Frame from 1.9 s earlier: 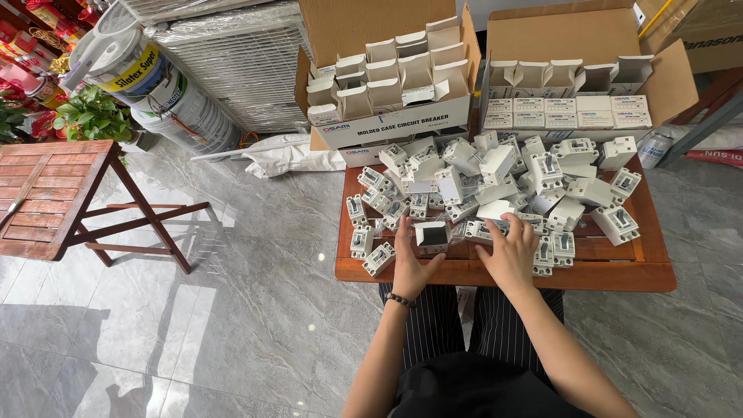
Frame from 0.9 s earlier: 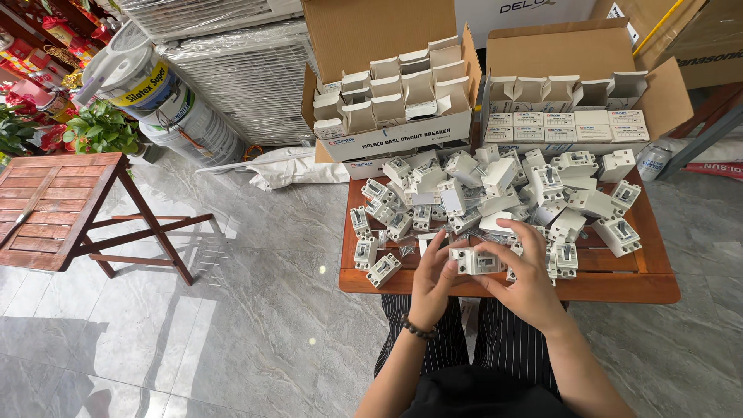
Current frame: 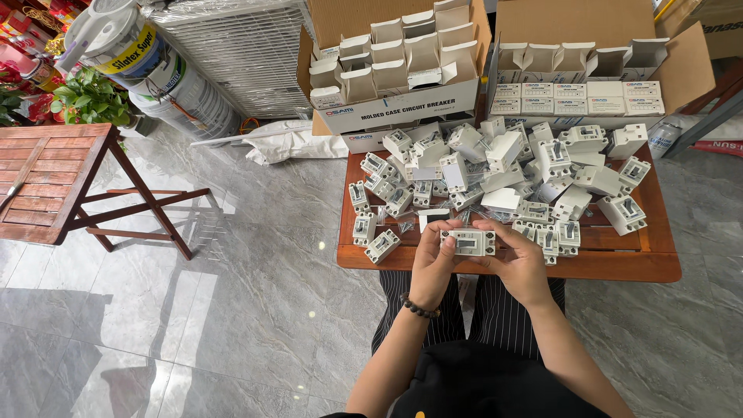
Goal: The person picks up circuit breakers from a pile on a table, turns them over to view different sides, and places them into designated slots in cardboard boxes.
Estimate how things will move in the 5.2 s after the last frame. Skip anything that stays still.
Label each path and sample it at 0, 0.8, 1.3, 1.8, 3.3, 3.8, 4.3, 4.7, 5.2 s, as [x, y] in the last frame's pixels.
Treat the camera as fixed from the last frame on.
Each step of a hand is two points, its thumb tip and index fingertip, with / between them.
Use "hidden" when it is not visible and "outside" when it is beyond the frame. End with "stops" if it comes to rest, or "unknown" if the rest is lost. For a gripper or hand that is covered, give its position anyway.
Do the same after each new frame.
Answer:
white circuit breaker: [468, 243] [466, 251] [469, 242] [470, 249] [483, 251] [485, 254] [489, 261] [485, 256] [485, 254]
left hand: [449, 237]/[451, 231] [454, 243]/[455, 236] [446, 237]/[449, 215] [451, 238]/[460, 218] [476, 277]/[471, 223] [487, 279]/[482, 223] [475, 282]/[479, 238] [476, 271]/[472, 234] [481, 273]/[473, 235]
right hand: [472, 255]/[481, 223] [466, 263]/[479, 234] [467, 270]/[486, 251] [478, 271]/[483, 278] [493, 268]/[497, 230] [491, 278]/[503, 232] [511, 257]/[501, 229] [503, 273]/[489, 225] [504, 273]/[489, 230]

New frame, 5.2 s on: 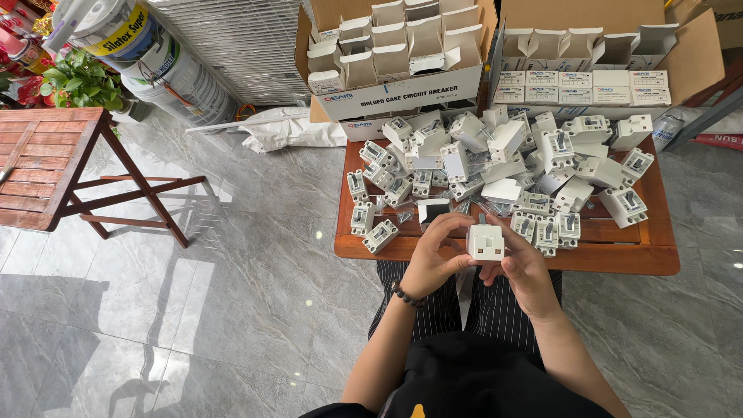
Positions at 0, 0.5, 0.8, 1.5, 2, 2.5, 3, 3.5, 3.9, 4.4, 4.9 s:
white circuit breaker: [485, 242] [478, 242] [479, 246] [502, 247] [499, 253] [490, 242] [496, 241] [501, 252] [502, 248] [493, 256] [470, 278]
left hand: [481, 260]/[473, 222] [471, 241]/[466, 230] [472, 243]/[475, 215] [471, 250]/[474, 217] [472, 265]/[474, 232] [464, 250]/[461, 224] [493, 277]/[460, 214] [506, 287]/[499, 235] [502, 278]/[507, 248] [471, 258]/[471, 213] [463, 297]/[474, 252]
right hand: [504, 261]/[489, 218] [491, 251]/[483, 243] [494, 247]/[485, 263] [518, 230]/[496, 271] [511, 229]/[500, 277] [513, 243]/[504, 223] [525, 239]/[511, 210] [522, 229]/[492, 208] [518, 227]/[492, 216] [509, 236]/[481, 215] [471, 256]/[450, 250]

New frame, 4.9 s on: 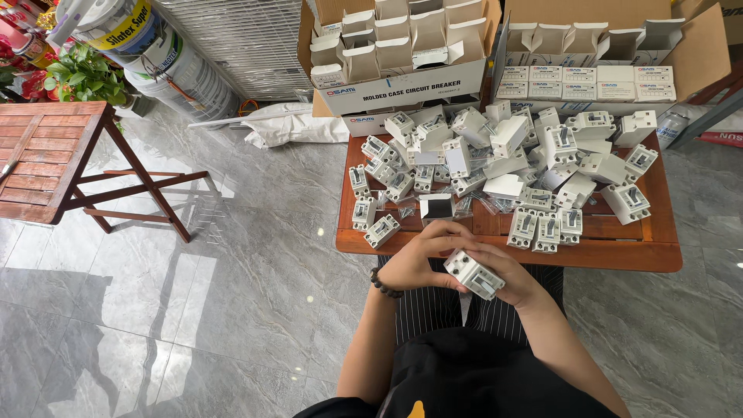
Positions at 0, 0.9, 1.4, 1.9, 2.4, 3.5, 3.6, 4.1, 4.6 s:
white circuit breaker: [474, 274] [452, 218] [439, 212] hidden hidden hidden hidden hidden hidden
small clear bag of screws: [463, 207] hidden hidden hidden hidden [460, 206] [460, 207] [472, 221] [471, 233]
left hand: [467, 292]/[478, 247] [435, 221]/[431, 202] [437, 224]/[425, 202] [434, 215]/[438, 192] [435, 213]/[438, 181] [433, 219]/[435, 203] [432, 218]/[435, 202] [445, 220]/[451, 209] [474, 241]/[468, 238]
right hand: [474, 252]/[453, 246] [442, 217]/[446, 205] [460, 214]/[442, 195] [454, 211]/[441, 187] [456, 208]/[449, 202] [459, 215]/[463, 199] [457, 214]/[459, 206] [482, 216]/[476, 215] [490, 220]/[479, 215]

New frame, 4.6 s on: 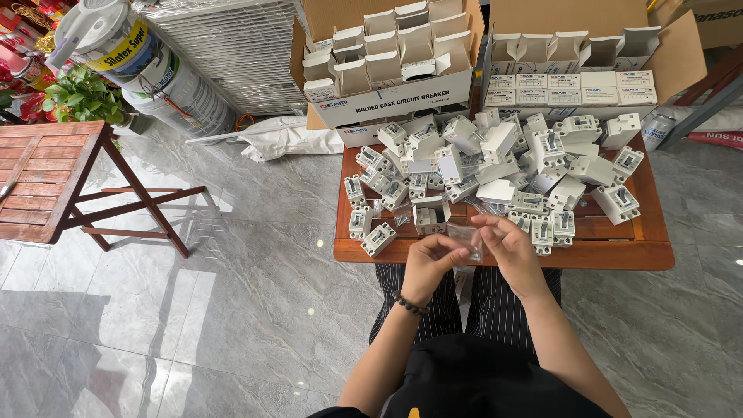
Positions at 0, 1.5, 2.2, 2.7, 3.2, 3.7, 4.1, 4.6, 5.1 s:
small clear bag of screws: [464, 240] [471, 236] [470, 231] [468, 230] [460, 235] [454, 240] [429, 218] hidden hidden
left hand: [468, 248]/[462, 245] [457, 233]/[461, 229] [457, 251]/[467, 216] [466, 241]/[466, 229] [454, 237]/[437, 207] [459, 243]/[459, 234] [427, 220]/[423, 210] [436, 219]/[434, 217] [435, 235]/[438, 212]
right hand: [482, 227]/[472, 222] [486, 230]/[492, 218] [474, 244]/[475, 230] [479, 237]/[468, 249] [476, 236]/[475, 244] [465, 234]/[465, 237] [438, 224]/[439, 208] [442, 225]/[443, 209] [448, 221]/[452, 197]

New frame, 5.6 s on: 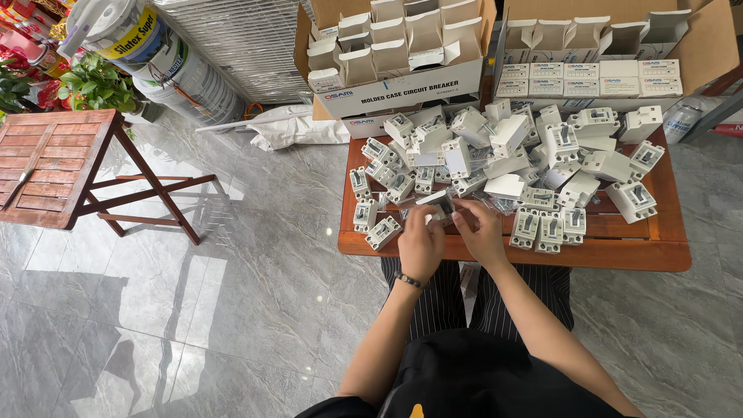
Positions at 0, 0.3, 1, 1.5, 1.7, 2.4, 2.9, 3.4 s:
small white cardboard box: [435, 208] [435, 210] [438, 208] [437, 204] [439, 204] [442, 214] [554, 45] [526, 28]
left hand: [432, 224]/[435, 210] [426, 214]/[412, 200] [434, 220]/[439, 210] [433, 223]/[441, 213] [432, 227]/[442, 213] [429, 234]/[415, 212] [434, 234]/[432, 218] [436, 235]/[439, 223]
right hand: [454, 211]/[452, 202] [452, 206]/[451, 203] [451, 209]/[447, 196] [446, 209]/[446, 203] [447, 207]/[450, 194] [444, 229]/[435, 204] [558, 67]/[570, 15] [525, 38]/[526, 13]

